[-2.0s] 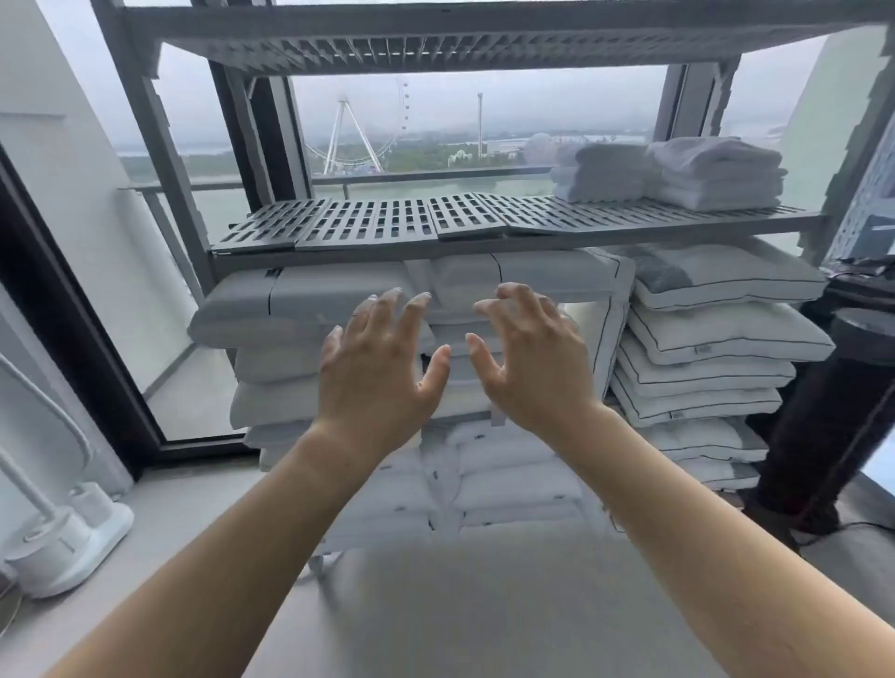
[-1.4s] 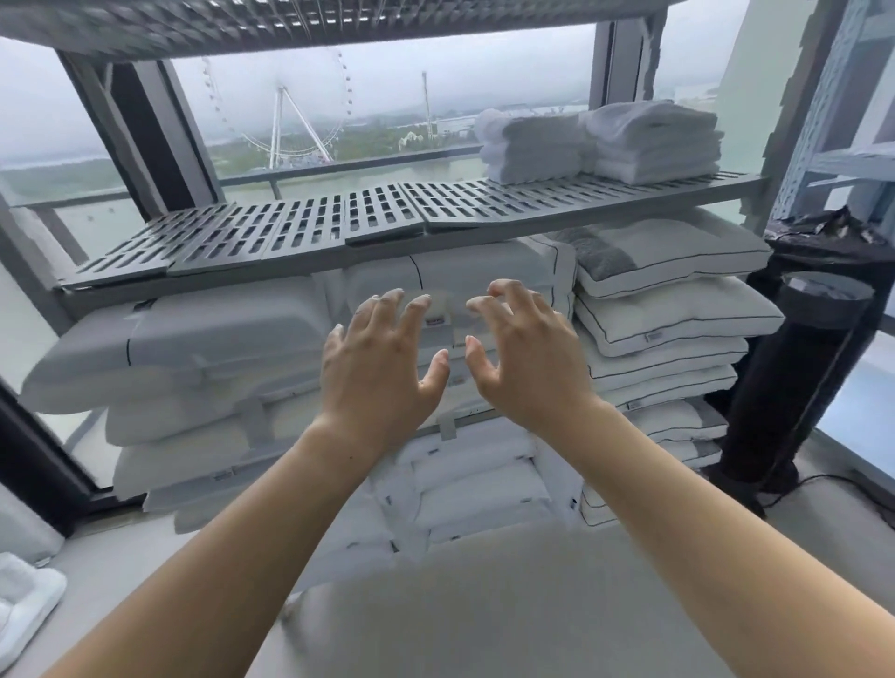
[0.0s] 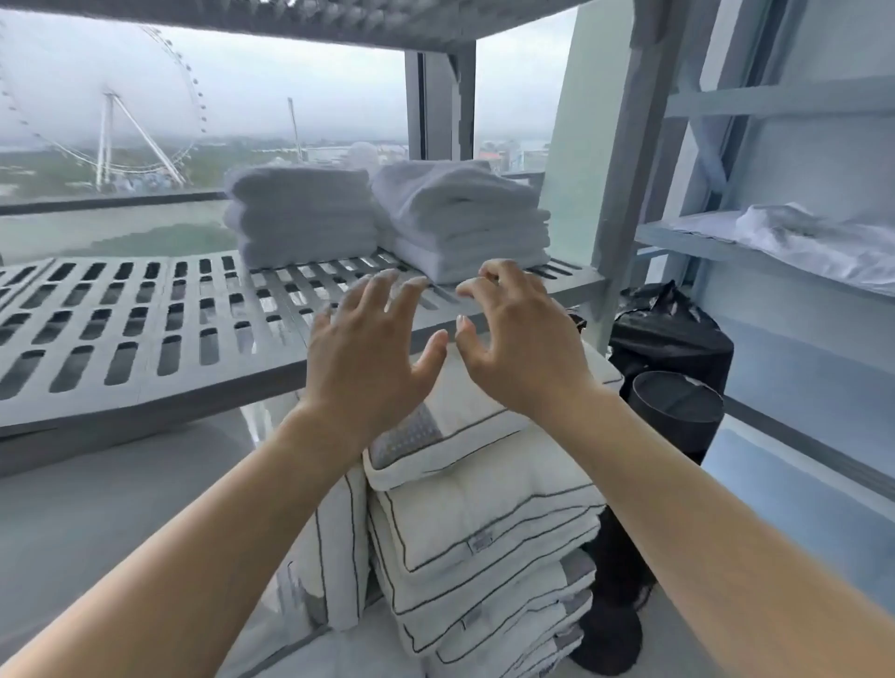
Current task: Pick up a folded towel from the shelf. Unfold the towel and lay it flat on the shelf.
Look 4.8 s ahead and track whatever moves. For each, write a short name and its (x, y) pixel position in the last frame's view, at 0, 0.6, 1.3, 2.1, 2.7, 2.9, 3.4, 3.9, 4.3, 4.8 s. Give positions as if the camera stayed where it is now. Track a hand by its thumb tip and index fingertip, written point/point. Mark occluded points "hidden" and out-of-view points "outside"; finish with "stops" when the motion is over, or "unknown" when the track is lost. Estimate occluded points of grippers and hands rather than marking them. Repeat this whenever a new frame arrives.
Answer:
white towel: (454, 190) (454, 190) (454, 190) (450, 190) (449, 192) (447, 193) (428, 183) (326, 220) (232, 301) (60, 296)
left hand: (445, 332)/(420, 278) (474, 214)/(457, 178) (487, 188)/(465, 160) (469, 209)/(468, 168) (460, 202)/(468, 158) (462, 192)/(472, 153) (442, 183)/(454, 148) (327, 216)/(342, 179) (212, 324)/(224, 267) outside/(33, 250)
right hand: (460, 321)/(465, 292) (490, 210)/(491, 193) (491, 190)/(488, 173) (491, 198)/(477, 172) (494, 198)/(478, 165) (489, 198)/(475, 161) (487, 193)/(473, 159) (399, 228)/(372, 186) (284, 317)/(240, 275) (116, 305)/(66, 266)

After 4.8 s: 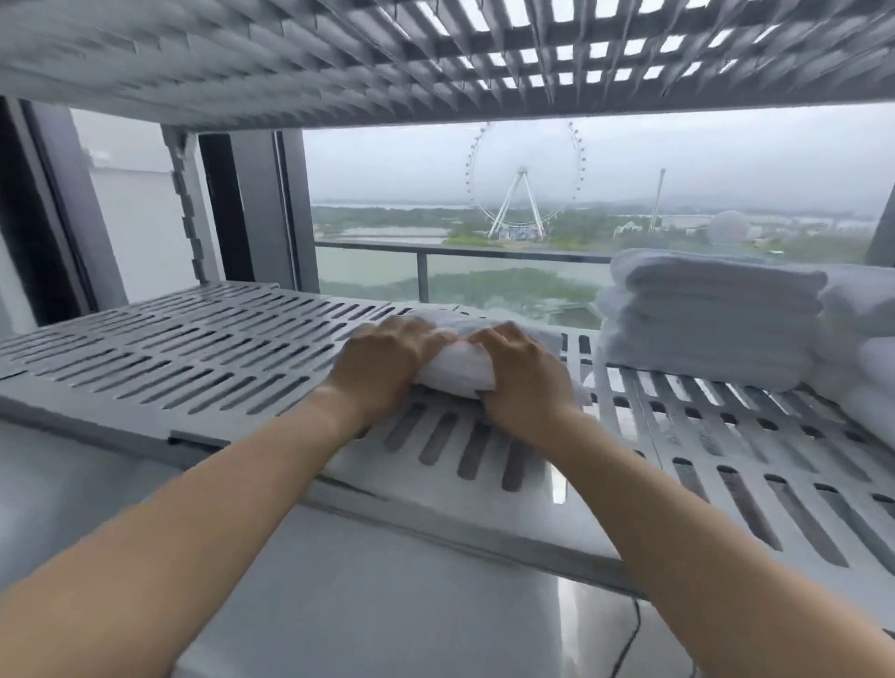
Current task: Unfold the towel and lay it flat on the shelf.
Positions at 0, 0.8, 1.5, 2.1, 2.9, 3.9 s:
white towel: (454, 354) (293, 309) (311, 305) (297, 304) (292, 306) (287, 308)
left hand: (413, 362)/(457, 321) (255, 324)/(289, 289) (307, 334)/(314, 300) (289, 327)/(303, 303) (276, 312)/(295, 301) (288, 338)/(311, 299)
right hand: (491, 385)/(471, 337) (310, 323)/(298, 296) (321, 336)/(318, 306) (299, 329)/(302, 302) (304, 325)/(304, 310) (309, 325)/(316, 304)

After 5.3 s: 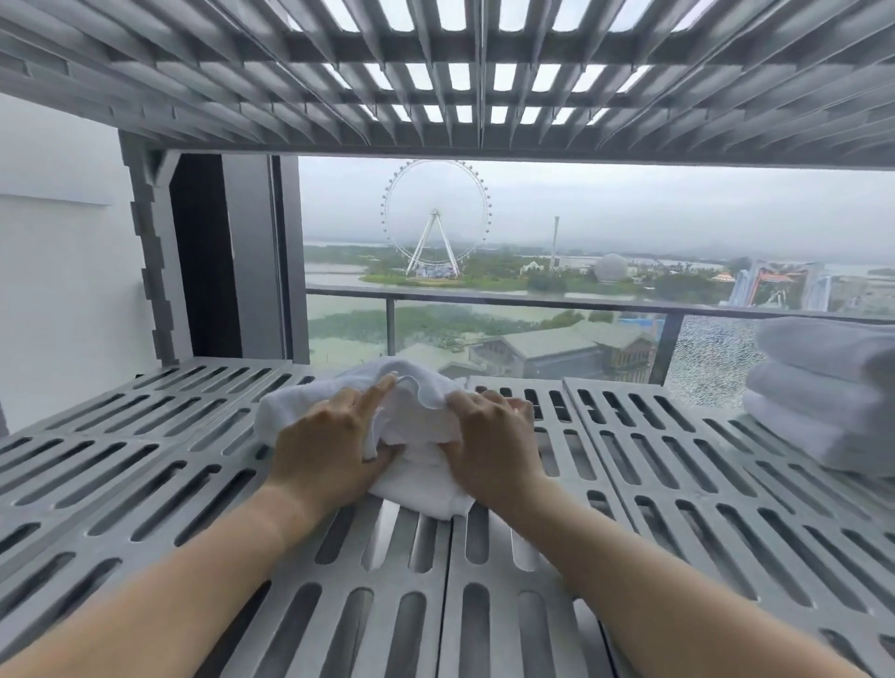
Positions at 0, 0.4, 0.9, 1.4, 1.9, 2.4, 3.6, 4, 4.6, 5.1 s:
white towel: (406, 426) (385, 434) (359, 420) (335, 428) (345, 432) (333, 421) (364, 431) (367, 448) (394, 457) (389, 451)
left hand: (402, 436)/(394, 364) (418, 443)/(413, 387) (288, 394)/(320, 376) (278, 465)/(296, 431) (333, 468)/(342, 413) (255, 439)/(300, 367) (274, 467)/(329, 408) (293, 486)/(328, 443) (296, 442)/(309, 387) (294, 501)/(356, 431)
right hand: (448, 431)/(444, 402) (407, 445)/(403, 398) (395, 472)/(411, 466) (397, 444)/(401, 422) (385, 436)/(376, 399) (360, 472)/(387, 421) (398, 466)/(386, 444) (425, 479)/(413, 473) (382, 529)/(404, 437) (438, 484)/(410, 466)

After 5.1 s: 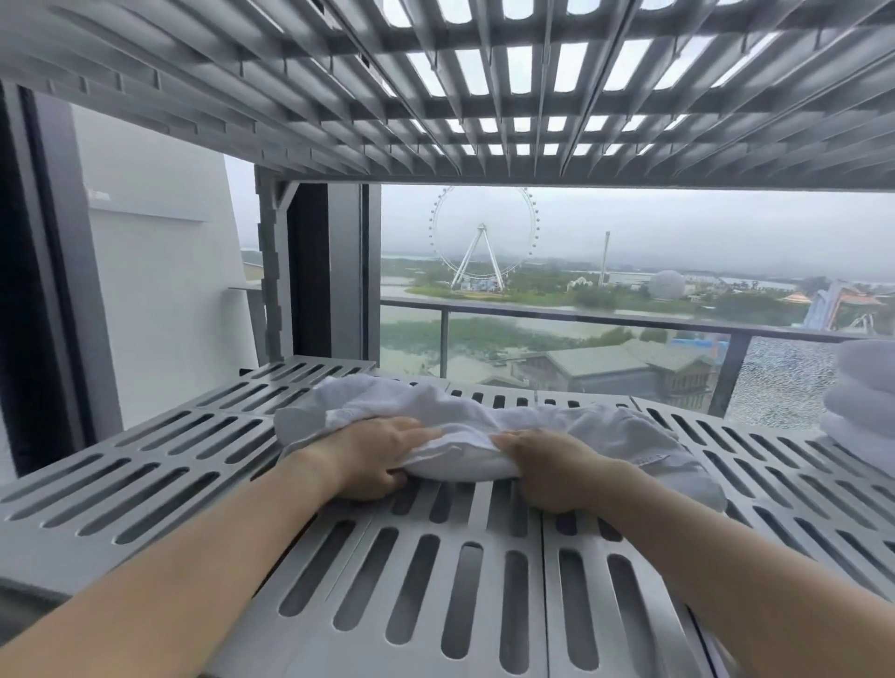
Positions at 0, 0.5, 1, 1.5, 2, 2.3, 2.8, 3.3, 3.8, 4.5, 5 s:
white towel: (482, 440) (470, 486) (465, 505) (475, 491) (483, 493) (472, 486) (477, 489) (473, 480) (459, 493) (444, 494) (444, 497)
left hand: (404, 475)/(456, 421) (386, 533)/(437, 468) (386, 520)/(391, 515) (413, 414)/(428, 417) (415, 391)/(432, 402) (423, 384)/(443, 377) (473, 440)/(480, 408) (484, 425)/(484, 410) (486, 440)/(479, 418) (410, 432)/(421, 398) (367, 429)/(377, 430)
right hand: (525, 472)/(498, 456) (530, 540)/(497, 500) (503, 521)/(502, 480) (543, 397)/(535, 405) (556, 424)/(530, 403) (549, 388)/(524, 373) (531, 435)/(532, 417) (516, 425)/(513, 424) (500, 420)/(499, 429) (466, 431)/(458, 397) (414, 419)/(400, 421)

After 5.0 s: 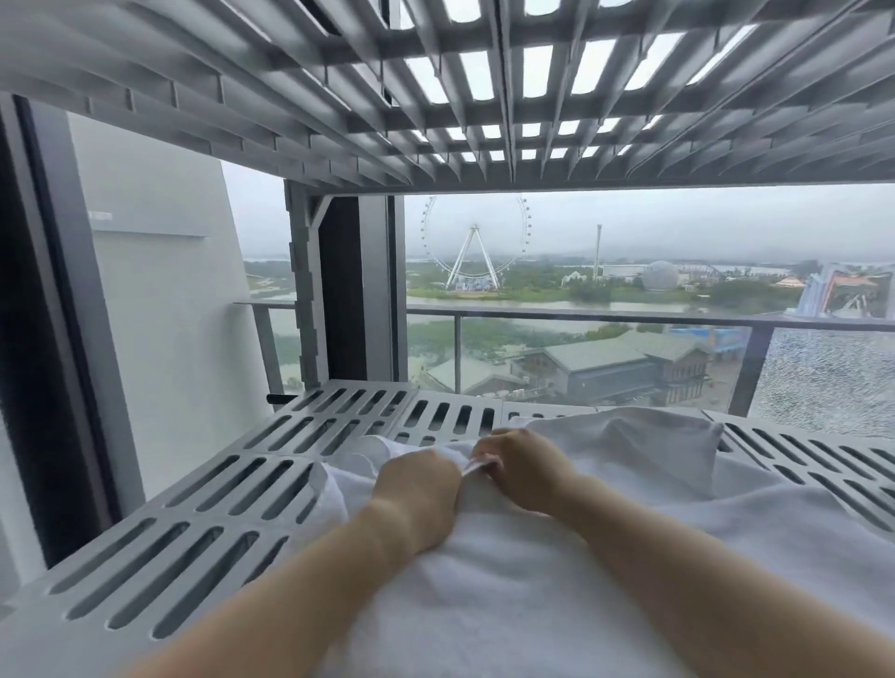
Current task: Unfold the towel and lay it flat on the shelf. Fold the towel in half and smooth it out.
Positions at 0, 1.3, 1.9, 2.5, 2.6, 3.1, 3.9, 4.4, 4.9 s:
white towel: (538, 545) (533, 547) (538, 538) (548, 529) (544, 524) stops
left hand: (447, 472)/(455, 471) (466, 482)/(470, 449) (624, 473)/(610, 420) (604, 474)/(610, 469) (599, 475)/(611, 473) (619, 485)/(618, 446) (621, 481)/(621, 449) (615, 477)/(606, 435) (587, 474)/(567, 445)
right hand: (490, 454)/(471, 455) (558, 480)/(564, 465) (668, 450)/(654, 410) (655, 425)/(631, 417) (650, 439)/(629, 427) (641, 437)/(631, 443) (638, 445)/(615, 412) (622, 463)/(605, 438) (624, 479)/(614, 465)

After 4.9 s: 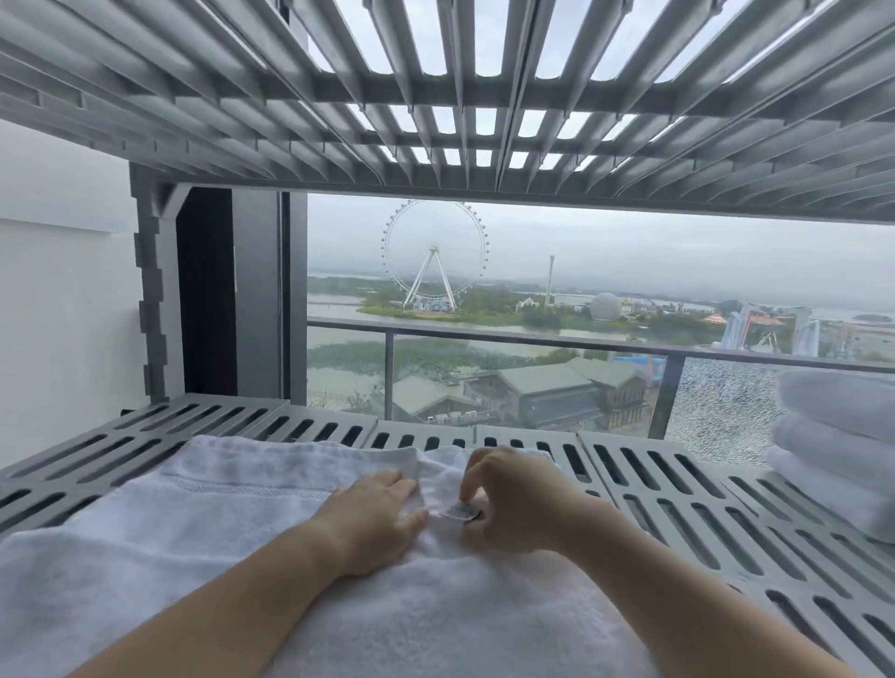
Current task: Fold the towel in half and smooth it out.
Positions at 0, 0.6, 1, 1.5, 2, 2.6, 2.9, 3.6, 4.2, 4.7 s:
white towel: (378, 563) (379, 561) (377, 571) (341, 599) (299, 653) outside outside (352, 670) (369, 596) (365, 579)
left hand: (427, 507)/(419, 472) (429, 508)/(421, 472) (432, 508)/(421, 476) (271, 603)/(272, 567) outside outside outside (324, 514)/(330, 489) (376, 456)/(378, 447) (362, 451)/(353, 449)
right hand: (454, 513)/(452, 497) (473, 489)/(463, 483) (469, 482)/(463, 465) (431, 579)/(460, 563) outside/(481, 657) outside outside (394, 507)/(398, 495) (412, 461)/(403, 446) (410, 447)/(420, 447)

